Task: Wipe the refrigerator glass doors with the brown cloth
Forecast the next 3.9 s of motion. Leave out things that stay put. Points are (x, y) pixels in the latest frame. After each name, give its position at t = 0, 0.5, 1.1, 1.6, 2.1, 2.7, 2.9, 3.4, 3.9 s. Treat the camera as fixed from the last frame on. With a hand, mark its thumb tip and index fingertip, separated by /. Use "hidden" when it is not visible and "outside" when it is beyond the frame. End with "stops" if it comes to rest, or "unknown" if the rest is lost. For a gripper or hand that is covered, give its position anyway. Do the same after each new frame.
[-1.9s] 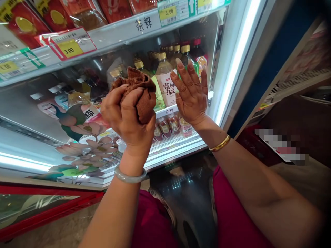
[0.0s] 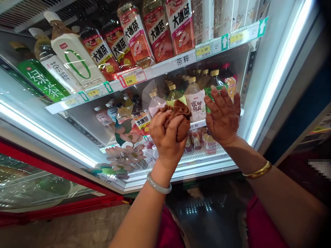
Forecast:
brown cloth: (178, 114) (182, 118) (193, 125) (200, 130) (197, 128) (183, 121) (168, 119) (169, 121) (166, 122)
left hand: (183, 126)/(182, 116) (187, 128)/(187, 121) (194, 135)/(193, 130) (203, 139)/(204, 135) (198, 137)/(199, 132) (186, 132)/(186, 126) (174, 129)/(170, 121) (174, 130)/(171, 123) (171, 131)/(168, 124)
right hand: (208, 114)/(206, 97) (207, 114)/(202, 96) (207, 114)/(202, 97) (207, 113)/(204, 96) (207, 113)/(202, 97) (207, 113)/(203, 96) (208, 114)/(204, 96) (201, 117)/(204, 94) (198, 117)/(197, 98)

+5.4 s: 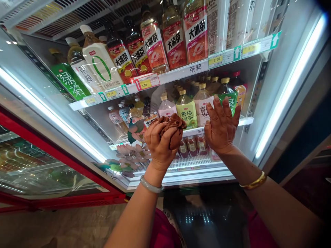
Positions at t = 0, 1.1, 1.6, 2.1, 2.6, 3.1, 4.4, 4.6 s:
brown cloth: (173, 126) (188, 124) (201, 120) (195, 125) (204, 130) (202, 127) (207, 143) (197, 130)
left hand: (178, 134)/(177, 129) (192, 135)/(191, 127) (203, 131)/(205, 125) (198, 136)/(199, 131) (206, 140)/(207, 137) (203, 139)/(205, 134) (207, 150)/(210, 141) (198, 141)/(201, 133)
right hand: (207, 122)/(208, 104) (208, 122)/(209, 104) (207, 122)/(209, 104) (208, 121)/(207, 103) (209, 121)/(210, 104) (209, 121)/(207, 103) (214, 118)/(203, 103) (213, 119)/(206, 102)

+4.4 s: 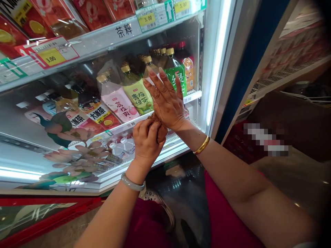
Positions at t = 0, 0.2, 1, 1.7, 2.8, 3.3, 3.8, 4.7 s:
brown cloth: (159, 125) (143, 115) (168, 130) (177, 112) (189, 106) (187, 109) (186, 112) (187, 109)
left hand: (160, 132)/(160, 123) (148, 125)/(146, 117) (170, 131)/(171, 127) (179, 117)/(181, 112) (184, 111)/(186, 100) (183, 112)/(186, 101) (184, 114)/(184, 106) (182, 117)/(190, 108)
right hand: (158, 98)/(142, 81) (158, 99)/(142, 80) (159, 101)/(145, 85) (184, 94)/(180, 73) (192, 95)/(184, 80) (193, 95)/(186, 76) (193, 95)/(186, 77) (191, 95)/(185, 79)

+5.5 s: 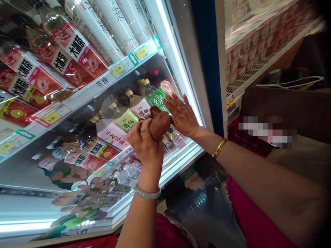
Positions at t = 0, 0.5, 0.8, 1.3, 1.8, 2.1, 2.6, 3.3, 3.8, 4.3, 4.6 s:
brown cloth: (159, 123) (169, 119) (179, 125) (188, 124) (193, 111) (185, 81) (179, 82) (191, 99) (194, 67) (192, 62) (175, 22)
left hand: (157, 132)/(150, 119) (164, 130)/(162, 116) (175, 131)/(176, 119) (186, 127)/(188, 119) (189, 116)/(192, 106) (181, 90)/(182, 76) (177, 93)/(177, 78) (189, 106)/(188, 99) (188, 81)/(188, 67) (189, 77)/(186, 62) (171, 43)/outside
right hand: (167, 115)/(160, 100) (173, 111)/(163, 101) (172, 113)/(164, 101) (183, 98)/(170, 86) (191, 92)/(181, 81) (192, 93)/(183, 81) (191, 97)/(184, 83) (191, 96)/(185, 82) (196, 85)/(205, 50) (190, 74)/(195, 54) (168, 47)/(163, 26)

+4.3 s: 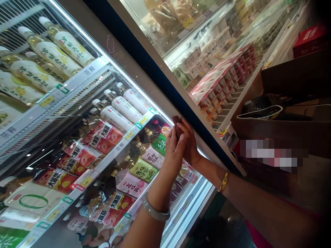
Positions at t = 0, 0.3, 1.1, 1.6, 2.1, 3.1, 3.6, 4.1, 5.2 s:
brown cloth: (177, 127) (161, 113) (145, 104) (137, 93) (126, 88) (110, 89) (117, 101) (115, 124) (105, 131)
left hand: (178, 137)/(174, 125) (160, 128)/(146, 112) (154, 113)/(134, 100) (156, 108)/(137, 95) (134, 101)/(109, 90) (131, 104)/(99, 95) (112, 109)/(84, 95) (93, 131)/(64, 119) (90, 134)/(89, 120)
right hand: (177, 136)/(178, 122) (160, 124)/(155, 116) (145, 118)/(140, 107) (135, 103)/(131, 93) (132, 103)/(124, 95) (113, 103)/(104, 98) (116, 114)/(113, 111) (113, 135)/(109, 133) (90, 134)/(102, 122)

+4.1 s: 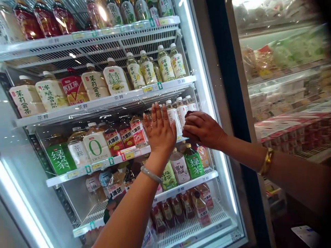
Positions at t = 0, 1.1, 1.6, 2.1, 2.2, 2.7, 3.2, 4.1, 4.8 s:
brown cloth: (191, 125) (182, 126) (181, 125) (180, 124) (175, 113) (175, 113) (171, 122) (151, 137) (150, 135)
left hand: (172, 122)/(163, 105) (170, 123)/(169, 112) unknown
right hand: (185, 132)/(182, 129) (179, 124)/(179, 119) unknown

